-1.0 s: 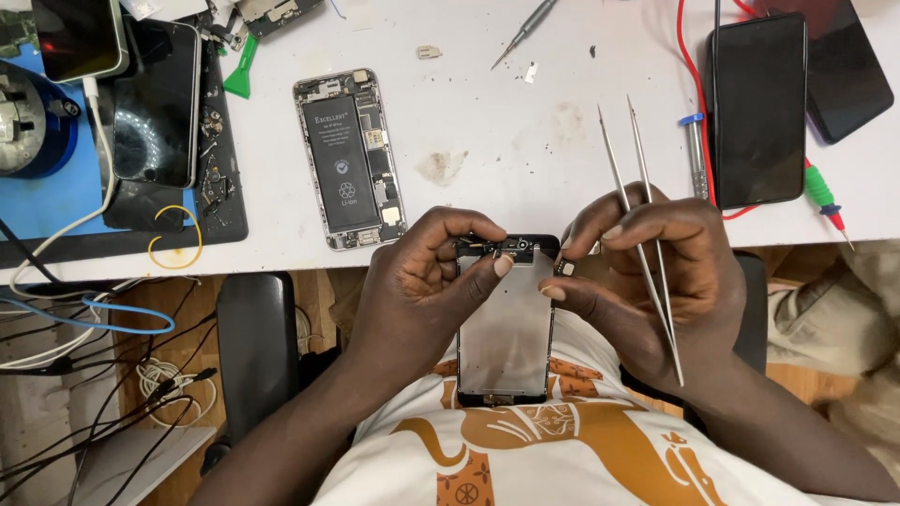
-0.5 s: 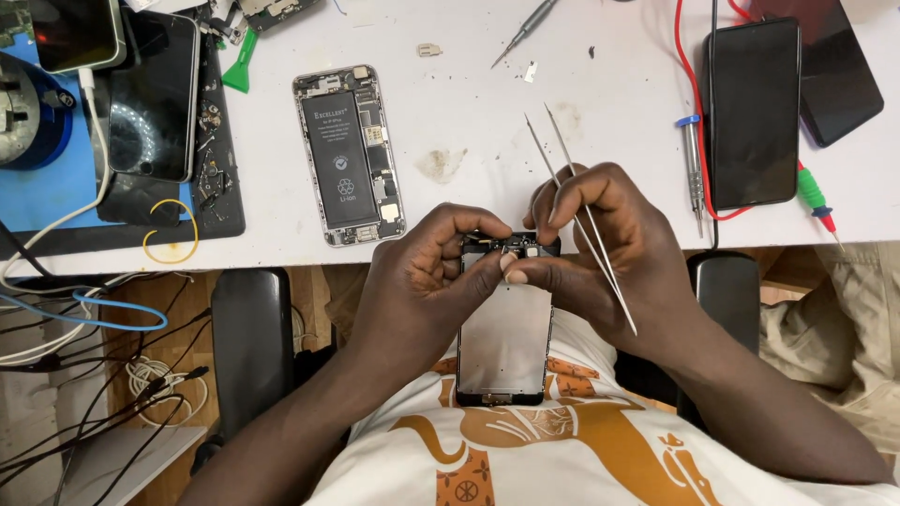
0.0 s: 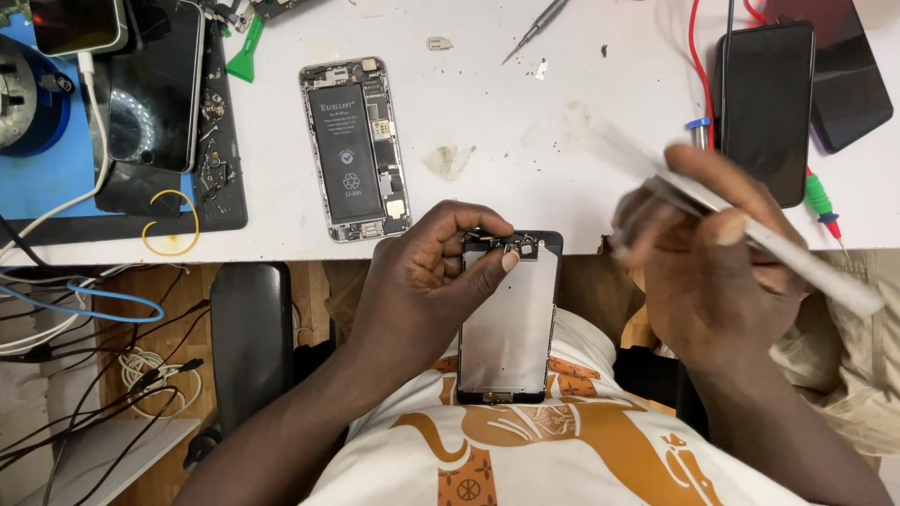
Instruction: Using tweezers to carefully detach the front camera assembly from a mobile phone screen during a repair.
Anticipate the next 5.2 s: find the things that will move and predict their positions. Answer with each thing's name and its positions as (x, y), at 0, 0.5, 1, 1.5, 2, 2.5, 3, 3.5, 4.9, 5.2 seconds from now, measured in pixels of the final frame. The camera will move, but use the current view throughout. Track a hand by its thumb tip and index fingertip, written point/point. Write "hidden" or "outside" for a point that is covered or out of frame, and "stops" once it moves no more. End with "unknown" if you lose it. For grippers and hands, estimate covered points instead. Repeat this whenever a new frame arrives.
long metal tweezers: (738, 222) (688, 246) (684, 241) (684, 291) (688, 327) (660, 318) (649, 320) (694, 307) (601, 219) (609, 216)
left hand: (512, 258)/(509, 242) (515, 261)/(512, 248) (518, 262)/(512, 248) (514, 261)/(508, 246) (515, 263)/(509, 246) (516, 263)/(511, 246) (516, 262)/(512, 245) (511, 260)/(512, 245) (525, 260)/(529, 254) (526, 260)/(529, 255)
right hand: (705, 228)/(668, 167) (661, 232)/(659, 246) (651, 225)/(648, 241) (631, 279)/(653, 276) (641, 319)/(661, 307) (619, 286)/(638, 314) (614, 286)/(639, 312) (669, 280)/(694, 284) (538, 256)/(551, 228) (558, 253)/(560, 224)

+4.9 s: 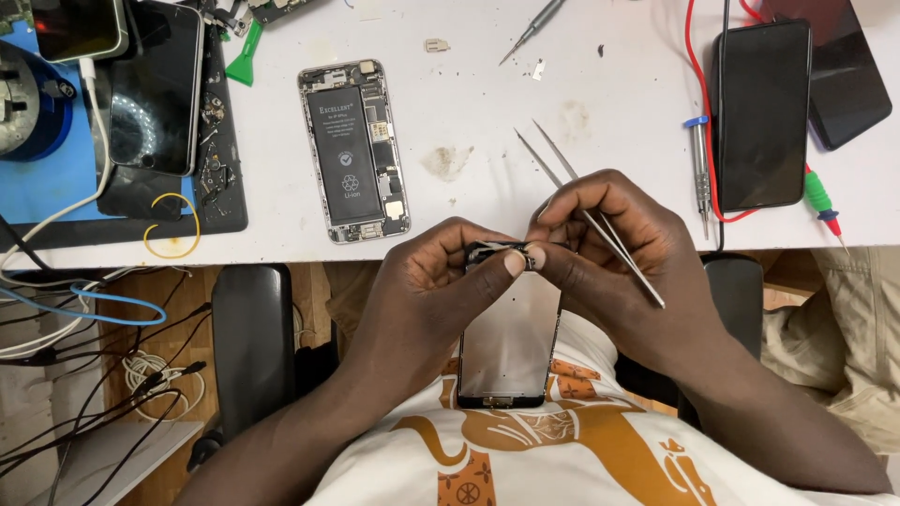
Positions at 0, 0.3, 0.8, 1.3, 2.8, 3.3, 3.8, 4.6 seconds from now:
phone screen assembly with metal backplate: (509, 326) (509, 326) (509, 327) (507, 323) (512, 324) (552, 256) (551, 247) (536, 251)
long metal tweezers: (595, 218) (603, 216) (598, 217) (594, 214) (607, 218) (718, 194) (712, 187) (803, 306)
left hand: (520, 260)/(524, 254) (521, 260)/(524, 255) (518, 256)/(523, 259) (516, 249)/(522, 253) (536, 290)/(530, 261) (575, 261)/(564, 220) (575, 243)/(562, 221) (527, 253)/(541, 223)
right hand: (533, 255)/(546, 227) (553, 253)/(555, 224) (544, 257)/(547, 224) (543, 247)/(546, 219) (546, 255)/(564, 224) (611, 230)/(675, 219) (606, 230)/(674, 217) (751, 315)/(753, 270)

